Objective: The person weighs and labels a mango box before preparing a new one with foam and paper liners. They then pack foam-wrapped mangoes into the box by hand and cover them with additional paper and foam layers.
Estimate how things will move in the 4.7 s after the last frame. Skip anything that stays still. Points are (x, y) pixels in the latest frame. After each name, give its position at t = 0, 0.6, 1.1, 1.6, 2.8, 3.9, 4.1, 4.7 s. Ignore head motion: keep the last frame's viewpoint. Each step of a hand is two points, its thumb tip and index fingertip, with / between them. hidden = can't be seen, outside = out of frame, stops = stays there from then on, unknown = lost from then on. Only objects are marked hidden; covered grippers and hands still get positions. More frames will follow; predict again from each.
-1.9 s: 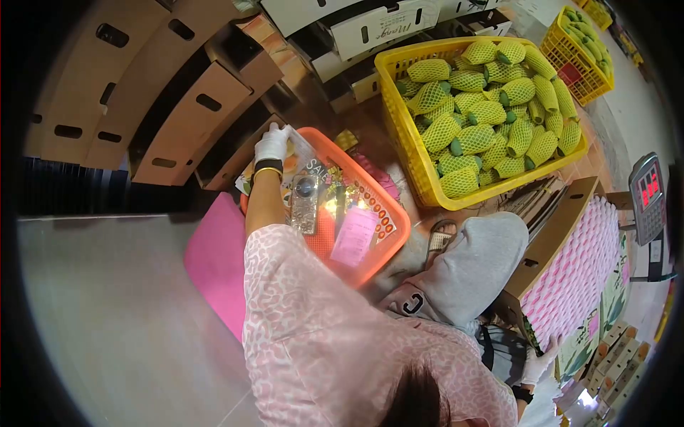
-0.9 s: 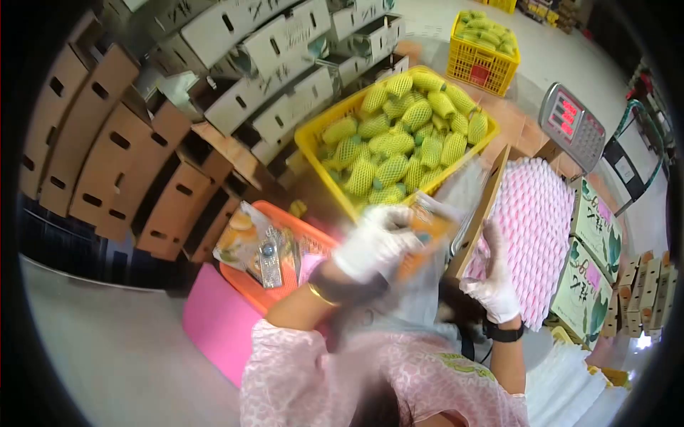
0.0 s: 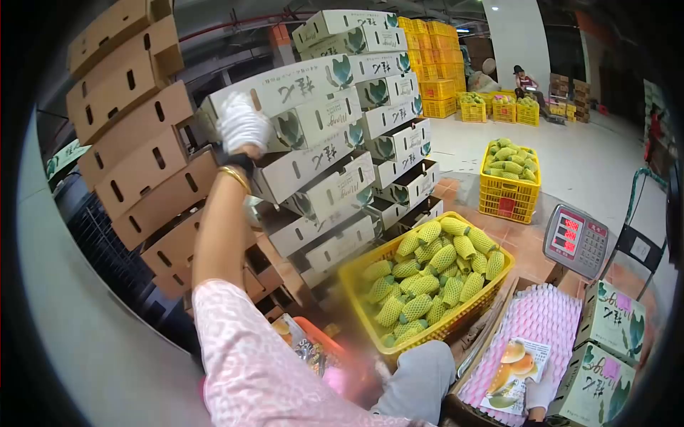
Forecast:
mango-print leaflet packet: (515, 374) (514, 376) (520, 370) (537, 373) hidden hidden hidden hidden
green printed mango box lid: (283, 91) hidden hidden (454, 174) (541, 345) (524, 358) (524, 353) (509, 354)
left hand: (263, 113)/(247, 97) (245, 98)/(225, 88) (224, 41)/(205, 42) (351, 193)/(356, 170) (494, 345)/(501, 355) (489, 362)/(517, 352) (513, 372)/(533, 345) (488, 402)/(517, 371)
right hand: (530, 382)/(551, 360) (530, 381)/(548, 365) (537, 372)/(552, 363) (576, 363)/(577, 348) (586, 368)/(574, 363) outside (468, 417)/(479, 420) outside

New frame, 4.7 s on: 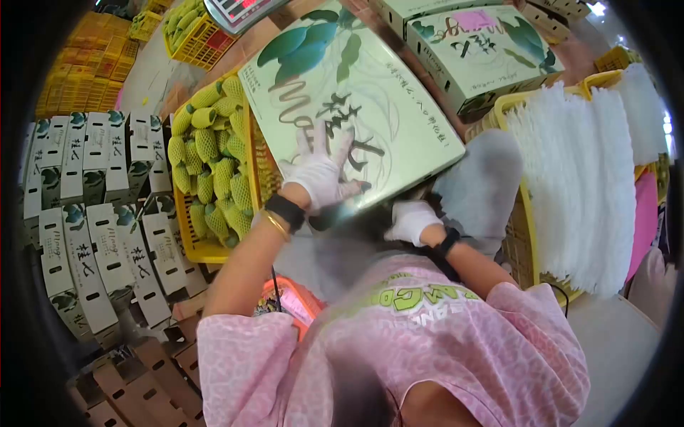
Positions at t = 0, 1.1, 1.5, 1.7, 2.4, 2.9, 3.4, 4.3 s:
green printed mango box lid: (344, 115) (342, 101) (343, 109) stops
pink shipping label: (296, 307) (296, 307) (296, 307) (300, 306) (244, 287) (303, 188) (297, 195) (303, 223)
left hand: (362, 191)/(346, 133) (350, 201)/(325, 171) (275, 305)/(269, 309) (306, 319)/(304, 322) (252, 306)/(252, 304) (304, 253)/(305, 239) (300, 258)/(302, 242) (268, 255)/(275, 241)
right hand: (385, 229)/(397, 220) (392, 103)/(384, 76) (404, 101)/(403, 78) (405, 100)/(406, 77) (330, 192)/(319, 158) (306, 224)/(301, 193) (300, 229)/(295, 198) (325, 200)/(323, 191)

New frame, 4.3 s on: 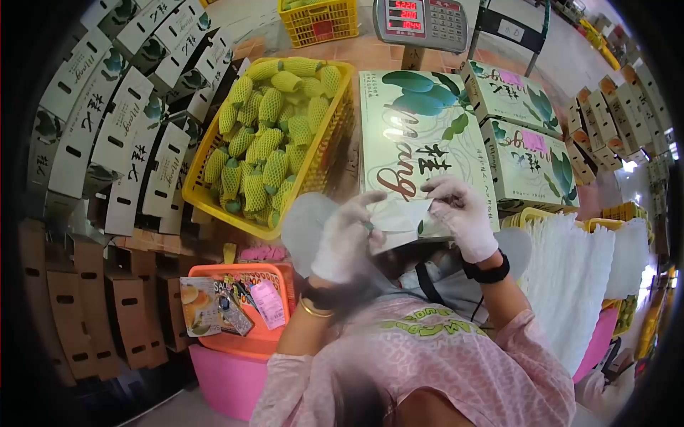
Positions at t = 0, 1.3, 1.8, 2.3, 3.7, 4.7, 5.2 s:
green printed mango box lid: (422, 149) (422, 149) (422, 149) (422, 149) (422, 149) (440, 150) (515, 103)
pink shipping label: (402, 219) (388, 136) (384, 141) (384, 141) (384, 141) (409, 121) (493, 77)
white label backing paper: (398, 222) (365, 148) (362, 191) (401, 263) hidden hidden hidden
left hand: (367, 228)/(368, 221) (372, 160)/(366, 162) (376, 200)/(370, 207) (391, 277)/(374, 278) (357, 229)/(375, 227) (325, 217)/(316, 211) (364, 133)/(375, 134)
right hand: (427, 211)/(433, 203) (392, 118)/(406, 96) (376, 101)/(366, 80) (426, 275)/(410, 252) (525, 286)/(525, 285) (518, 121)/(502, 125) (556, 146)/(542, 146)

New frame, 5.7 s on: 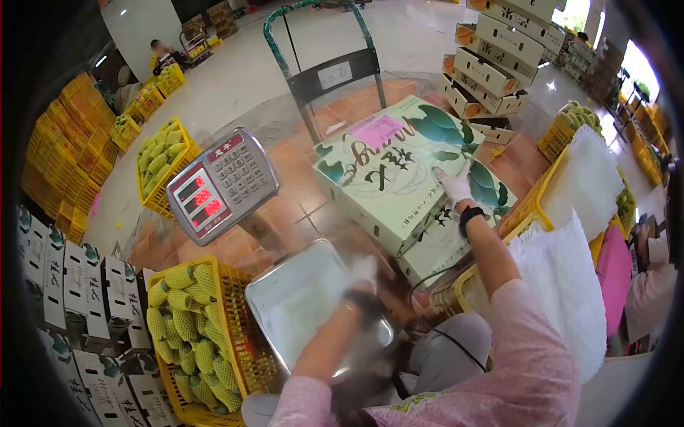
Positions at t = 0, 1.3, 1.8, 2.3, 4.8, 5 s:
green printed mango box lid: (398, 165) (368, 128) (385, 132) stops
pink shipping label: (376, 130) (349, 99) (364, 105) stops
left hand: (375, 260)/(373, 254) (422, 252)/(409, 243) (316, 309)/(315, 301) unknown
right hand: (439, 165)/(465, 161) (393, 176)/(397, 166) (421, 241)/(415, 224) (386, 255)/(378, 251) unknown

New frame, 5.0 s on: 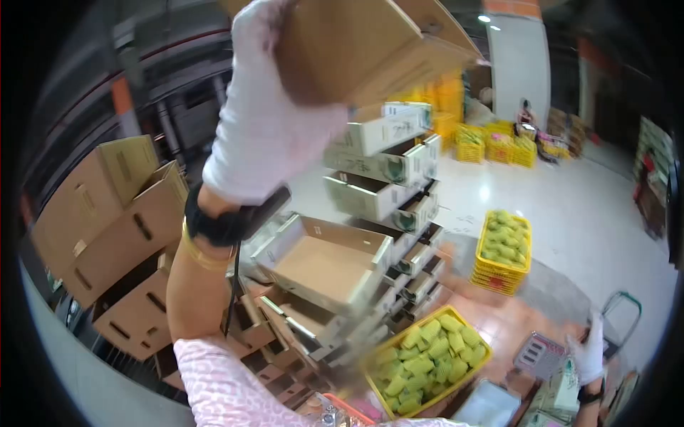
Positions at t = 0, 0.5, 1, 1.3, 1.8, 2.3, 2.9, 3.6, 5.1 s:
empty brown cardboard box: (369, 45) (510, 374) (504, 415) (493, 411) (493, 411) (489, 414) (481, 421) hidden (480, 421)
left hand: (349, 104)/outside (477, 396)/(485, 349) outside outside outside (458, 412)/(469, 394) (453, 417)/(467, 400) unknown
right hand: (573, 344)/(592, 315) (529, 423)/(542, 411) outside outside outside outside unknown

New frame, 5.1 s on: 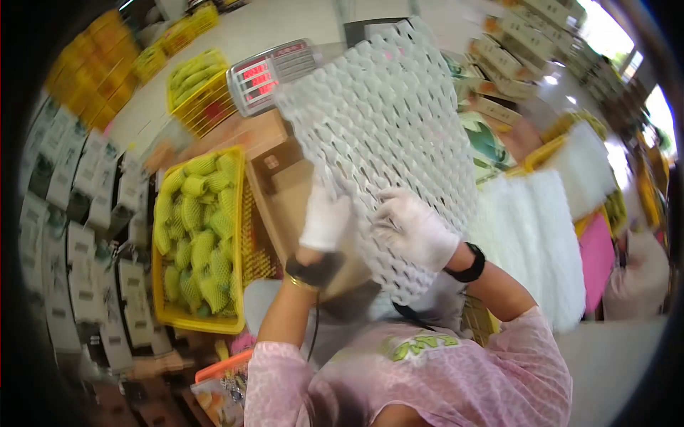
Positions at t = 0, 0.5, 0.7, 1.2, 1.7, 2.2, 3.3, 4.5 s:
white foam net sheet: (390, 149) (331, 209) (332, 210) (331, 211) (330, 218) (332, 216) (326, 209) (326, 209)
pink paper sheet: outside outside outside outside outside outside outside (214, 359)
left hand: (336, 202)/(324, 166) (287, 206)/(284, 200) (285, 194)/(277, 181) (335, 259)/(334, 258) (298, 181)/(275, 177) (231, 276)/(224, 264) outside (159, 350)/(152, 321)
right hand: (384, 233)/(383, 211) (355, 250)/(349, 225) (350, 256)/(346, 231) (349, 240)/(346, 231) (316, 182)/(321, 162) (313, 171)/(318, 167) (360, 205)/(358, 199) (287, 272)/(276, 282)

